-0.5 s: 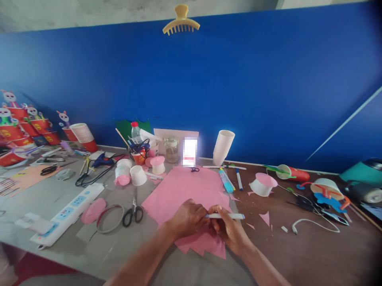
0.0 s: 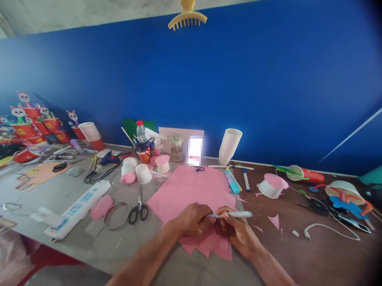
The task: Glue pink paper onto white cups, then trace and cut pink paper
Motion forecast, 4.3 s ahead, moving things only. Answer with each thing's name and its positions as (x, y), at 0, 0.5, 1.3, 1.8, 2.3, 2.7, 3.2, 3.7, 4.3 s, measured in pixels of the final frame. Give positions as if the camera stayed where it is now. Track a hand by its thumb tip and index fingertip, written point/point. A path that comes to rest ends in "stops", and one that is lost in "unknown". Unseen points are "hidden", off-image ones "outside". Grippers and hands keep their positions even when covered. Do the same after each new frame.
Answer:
white marker with blue end: (232, 214) (231, 220) (228, 234) (228, 238) (224, 245) (227, 237) (232, 229) (228, 232) (230, 234)
left hand: (210, 219)/(211, 222) (212, 221)/(212, 223) (208, 219)/(211, 221) (210, 218)/(211, 222) (188, 196)/(196, 192) (207, 215)/(216, 213) (208, 215)/(214, 218) (204, 214)/(213, 217) (208, 217)/(209, 224)
right hand: (222, 214)/(219, 216) (216, 216)/(217, 219) (212, 223)/(207, 227) (211, 226)/(211, 234) (213, 246)/(212, 249) (215, 233)/(208, 226) (217, 218)/(212, 216) (216, 225)/(210, 224) (215, 225)/(209, 226)

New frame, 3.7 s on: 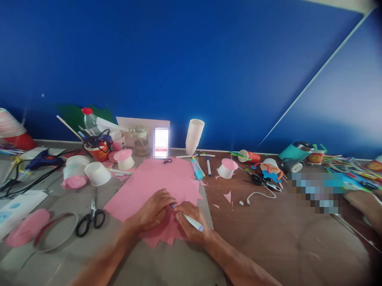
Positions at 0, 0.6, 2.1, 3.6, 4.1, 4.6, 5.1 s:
white marker with blue end: (189, 218) (190, 220) (197, 206) (186, 202) stops
large pink paper sheet: (156, 195) (156, 195) (160, 202) (162, 203) (165, 207) (163, 209) (163, 216)
left hand: (168, 206)/(177, 207) (172, 208)/(173, 215) (142, 183)/(147, 180) (162, 194)/(162, 192) (162, 200)/(164, 195) (158, 196)/(156, 183) (163, 198)/(160, 184)
right hand: (178, 215)/(172, 215) (177, 215)/(172, 217) (189, 203)/(184, 192) (179, 208)/(178, 192) (182, 209)/(177, 194) (183, 209)/(177, 196) (180, 210)/(177, 195)

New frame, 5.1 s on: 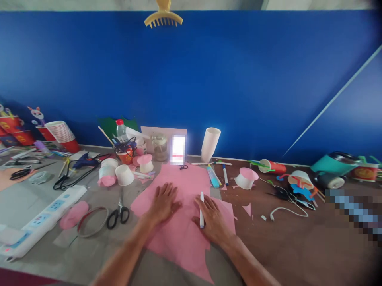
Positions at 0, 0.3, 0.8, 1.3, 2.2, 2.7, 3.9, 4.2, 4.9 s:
white paper cup: (146, 167) (146, 167) (146, 167) (146, 167) (146, 167) (146, 167) (146, 167) (139, 166) (137, 170)
pink paper circle: (144, 159) (144, 159) (144, 159) (144, 159) (144, 159) (144, 159) (144, 159) (138, 160) (136, 162)
short white paper cup: (125, 175) (125, 175) (125, 175) (125, 175) (125, 175) (113, 179) (110, 181) stops
white cup with glued pink paper: (108, 172) (108, 172) (108, 172) (108, 172) (108, 172) (103, 175) stops
white marker with green end: (143, 175) (143, 175) (143, 175) (143, 175) (134, 174) (130, 177) (126, 180) stops
left hand: (180, 202)/(177, 188) (164, 188)/(159, 180) (160, 185)/(156, 180) (158, 185)/(154, 178) (158, 184)/(154, 177) (147, 184)/(142, 184) (161, 177)/(159, 174) (158, 175)/(152, 174) (159, 171)/(153, 169)

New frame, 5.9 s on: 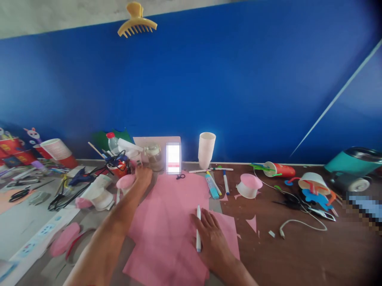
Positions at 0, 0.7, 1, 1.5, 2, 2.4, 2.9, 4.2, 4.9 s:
white marker with blue end: (199, 229) (199, 226) (199, 227) (198, 227) (199, 227) (200, 227) (200, 227) (197, 233) (216, 222)
pink paper circle: (124, 202) (124, 202) (124, 202) (124, 202) (135, 199) stops
left hand: (157, 171)/(154, 166) (162, 203)/(168, 202) (174, 205)/(177, 200) (152, 196)/(154, 188) (151, 200)/(154, 197) (160, 200)/(164, 198) (165, 206)/(169, 202) (178, 217)/(178, 202) (174, 211)/(177, 200)
right hand: (197, 236)/(189, 215) (197, 235)/(189, 216) (196, 234)/(190, 216) (195, 234)/(189, 216) (195, 234)/(189, 216) (195, 233)/(190, 216) (195, 233)/(190, 216) (191, 242)/(186, 221) (206, 216)/(206, 204)

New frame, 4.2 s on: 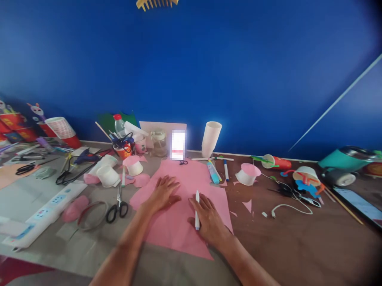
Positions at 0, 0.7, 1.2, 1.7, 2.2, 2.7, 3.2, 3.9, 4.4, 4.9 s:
white marker with blue end: (198, 211) (217, 200) (211, 203) (209, 206) (206, 209) (206, 208) (206, 208) (206, 208) (205, 210) (206, 211)
left hand: (180, 197)/(180, 184) (176, 192)/(179, 183) (176, 192)/(178, 183) (176, 192)/(178, 183) (176, 192)/(178, 182) (176, 191)/(177, 181) (175, 190)/(176, 181) (174, 188)/(177, 180) (176, 193)/(179, 183) (169, 185)/(172, 180)
right hand: (192, 217)/(188, 200) (209, 195)/(209, 185) (207, 197)/(199, 194) unknown

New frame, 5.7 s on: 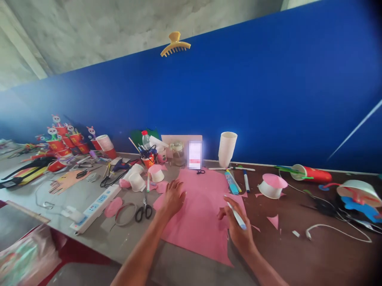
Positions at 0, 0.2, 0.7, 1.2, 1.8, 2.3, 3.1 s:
white marker with blue end: (236, 215) (230, 216) (224, 219) (227, 217) (232, 211) (235, 212) (238, 212)
white paper cup: (158, 176) (158, 176) (158, 175) (167, 172) (208, 204) (214, 212) (218, 211)
pink paper circle: (155, 168) (155, 168) (156, 168) (160, 164) (200, 189) (199, 197) (194, 193)
left hand: (183, 193)/(187, 186) (174, 189)/(177, 181) (160, 173)/(152, 162) (166, 167)/(159, 162) (201, 190)/(207, 190) (203, 193)/(207, 198) (197, 193)/(195, 196)
right hand: (228, 206)/(223, 198) (220, 211)/(215, 206) (215, 216)/(210, 214) (217, 213)/(212, 211) (219, 214)/(223, 198) (227, 211)/(222, 203) (226, 210)/(225, 203)

